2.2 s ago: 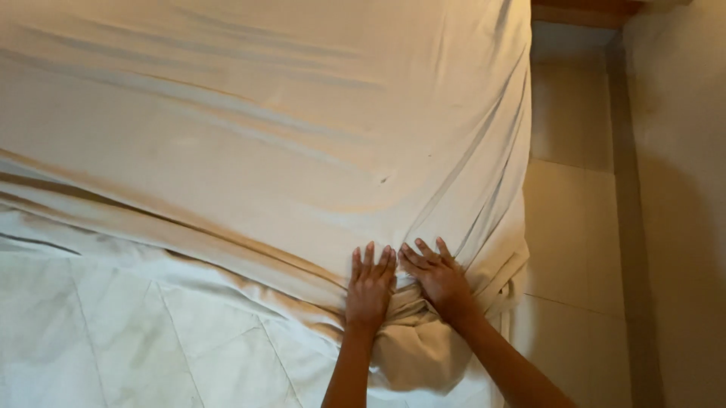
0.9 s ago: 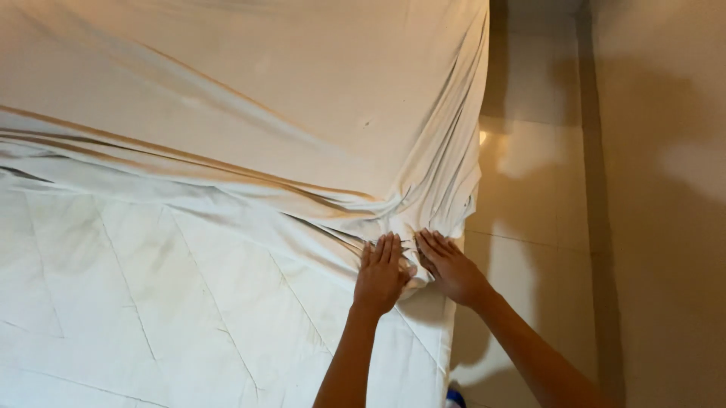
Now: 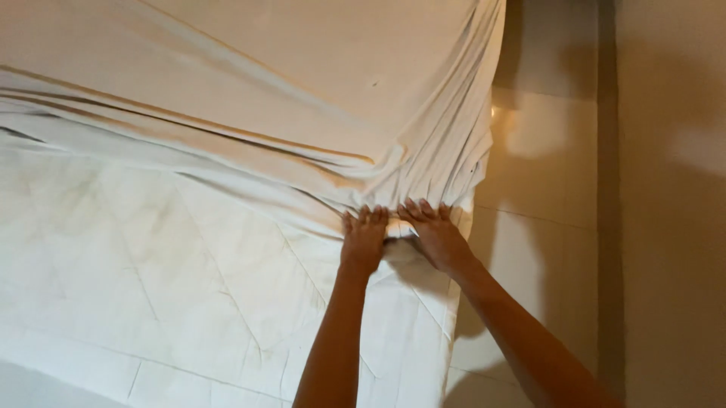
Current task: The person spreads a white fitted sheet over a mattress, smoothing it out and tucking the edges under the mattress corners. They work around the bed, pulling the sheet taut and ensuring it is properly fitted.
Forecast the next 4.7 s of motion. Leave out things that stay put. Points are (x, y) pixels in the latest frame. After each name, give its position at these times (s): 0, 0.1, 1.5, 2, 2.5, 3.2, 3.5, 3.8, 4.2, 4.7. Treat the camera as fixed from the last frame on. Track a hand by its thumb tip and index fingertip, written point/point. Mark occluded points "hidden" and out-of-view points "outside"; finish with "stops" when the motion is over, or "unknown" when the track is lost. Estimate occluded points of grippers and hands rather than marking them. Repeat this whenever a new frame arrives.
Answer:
white fitted sheet: (284, 79) (276, 73) (276, 115) (275, 122) (283, 138) (196, 2) (158, 46) (268, 14) stops
left hand: (389, 238)/(384, 209) (389, 244)/(382, 214) (368, 243)/(355, 192) (361, 230)/(357, 214) (361, 272)/(362, 252) (363, 306)/(363, 290) (322, 357)/(319, 329) (224, 359)/(216, 320) outside outside
right hand: (411, 237)/(401, 207) (415, 240)/(398, 213) (378, 242)/(379, 197) (381, 220)/(369, 199) (400, 263)/(382, 235) (393, 309)/(398, 299) (351, 352)/(343, 314) (261, 354)/(257, 302) (28, 353)/(62, 264) outside

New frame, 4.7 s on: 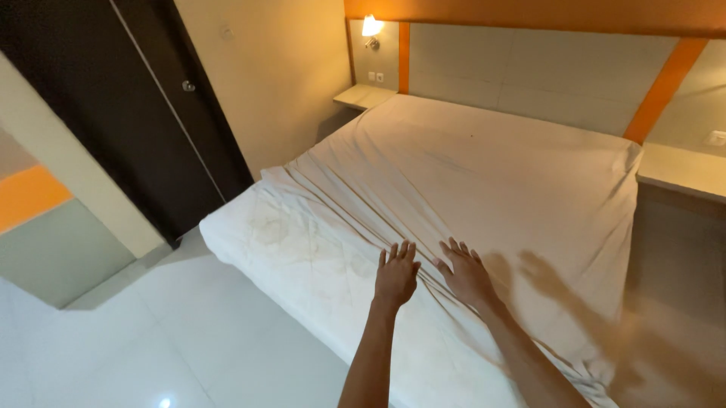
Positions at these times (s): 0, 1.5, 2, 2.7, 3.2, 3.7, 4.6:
white fitted sheet: (471, 198) (471, 198) (471, 198) (409, 219) (394, 228) (389, 219) (421, 163)
left hand: (416, 262)/(411, 243) (358, 189)/(363, 175) (358, 200)/(364, 189) (360, 213)/(367, 204) (352, 217)/(361, 213) (347, 219)/(352, 209) (335, 179)/(337, 169)
right hand: (435, 260)/(442, 242) (382, 191)/(398, 180) (382, 192)/(396, 185) (364, 215)/(370, 206) (360, 219)/(362, 212) (350, 222)/(358, 212) (333, 176)/(348, 172)

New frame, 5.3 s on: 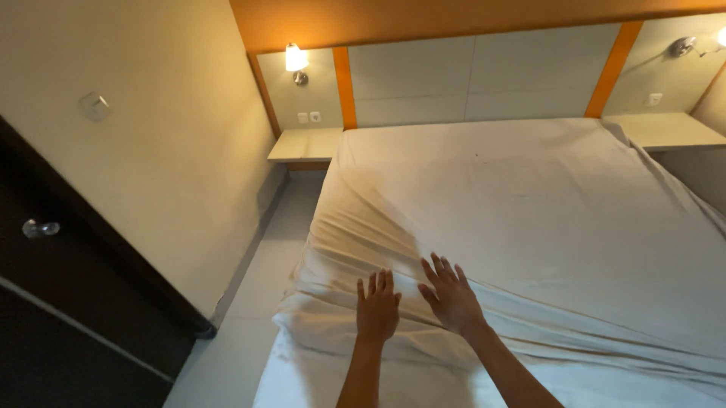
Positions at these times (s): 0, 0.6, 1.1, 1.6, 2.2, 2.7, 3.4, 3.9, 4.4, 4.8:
white fitted sheet: (493, 232) (493, 232) (493, 232) (427, 307) (433, 302) (438, 294) (444, 265) (432, 289) (415, 311) (415, 306)
left hand: (398, 293)/(388, 270) (368, 284)/(363, 264) (351, 295)/(360, 275) (349, 295)/(358, 278) (350, 317)/(355, 300) (339, 327)/(355, 312) (339, 348)/(339, 311) (330, 344)/(335, 326) (311, 349)/(324, 333) (309, 337)/(319, 321)
right hand: (421, 287)/(425, 259) (392, 285)/(400, 264) (362, 299)/(371, 278) (365, 305)/(363, 284) (354, 325)/(360, 308) (364, 339)/(359, 313) (340, 344)/(347, 313) (336, 350)/(336, 327) (308, 351)/(323, 309) (321, 344)/(318, 321)

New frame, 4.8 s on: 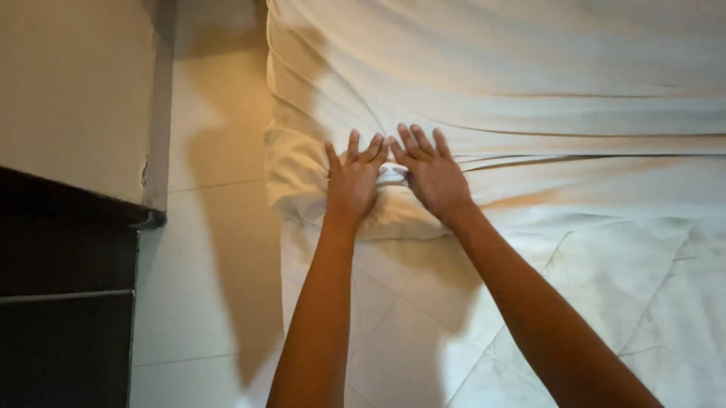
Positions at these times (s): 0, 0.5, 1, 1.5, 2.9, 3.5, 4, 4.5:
white fitted sheet: (488, 96) (522, 63) (517, 72) (466, 51) (444, 102) (459, 118) (460, 120) (456, 106)
left hand: (375, 169)/(385, 142) (374, 194)/(394, 164) (375, 209)/(367, 166) (322, 127)/(338, 99) (333, 204)/(338, 174) (313, 236)/(337, 208) (333, 235)/(354, 198) (373, 177)/(398, 133)
right hand: (406, 173)/(394, 140) (422, 188)/(401, 159) (409, 223)/(412, 165) (386, 134)/(379, 97) (367, 214)/(355, 177) (356, 268)/(345, 222) (376, 251)/(370, 206) (393, 196)/(404, 142)

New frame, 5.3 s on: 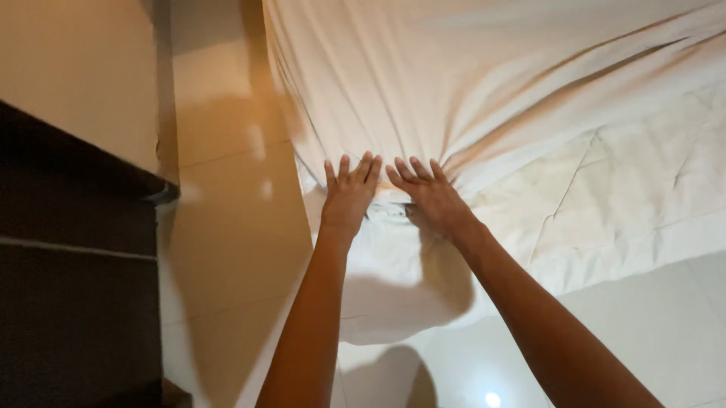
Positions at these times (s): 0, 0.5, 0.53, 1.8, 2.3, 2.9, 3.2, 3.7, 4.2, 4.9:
white fitted sheet: (465, 74) outside outside outside outside outside outside outside outside outside
left hand: (363, 186)/(374, 157) (409, 189)/(423, 154) (412, 189)/(426, 155) (405, 163)/(420, 122) (397, 165)/(408, 122) (372, 251)/(410, 208) (379, 238)/(408, 195) (495, 208)/(516, 155) (510, 248)/(539, 212) (553, 242)/(586, 194)
right hand: (410, 211)/(389, 170) (461, 210)/(442, 161) (466, 210)/(445, 162) (513, 171)/(508, 113) (501, 165)/(492, 117) (498, 228)/(467, 197) (515, 248)/(502, 203) (544, 196)/(532, 152) (589, 231)/(571, 199) (611, 233)/(618, 184)

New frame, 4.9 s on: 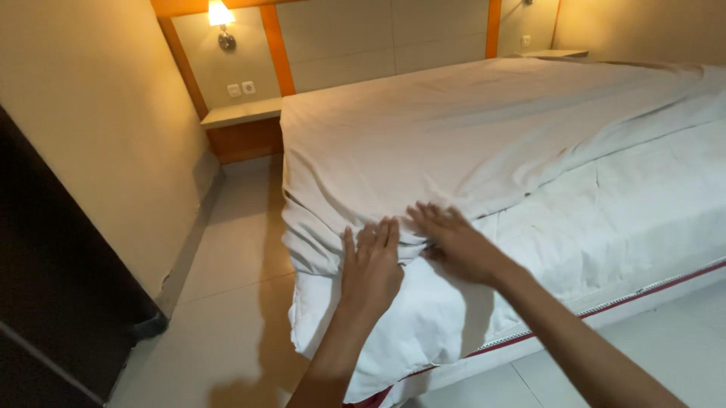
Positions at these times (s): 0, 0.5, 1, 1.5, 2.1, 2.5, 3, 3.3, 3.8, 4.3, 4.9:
white fitted sheet: (454, 142) (423, 150) (421, 100) (421, 100) (450, 83) (437, 94) (433, 116) (445, 108) (455, 104) (492, 102) (534, 92)
left hand: (391, 264)/(391, 221) (435, 259)/(416, 221) (462, 229)/(450, 204) (488, 232)/(473, 208) (474, 219)/(459, 208) (432, 191)/(423, 185) (443, 220)/(435, 195) (463, 219)/(449, 202) (501, 232)/(489, 215) (516, 235)/(504, 208) (610, 200)/(579, 177)
right hand: (427, 254)/(407, 214) (448, 245)/(440, 206) (521, 209)/(513, 170) (534, 211)/(522, 178) (515, 186)/(496, 175) (477, 165)/(462, 154) (480, 194)/(458, 178) (498, 190)/(474, 179) (531, 199)/(504, 183) (572, 204)/(537, 187) (639, 168)/(614, 147)

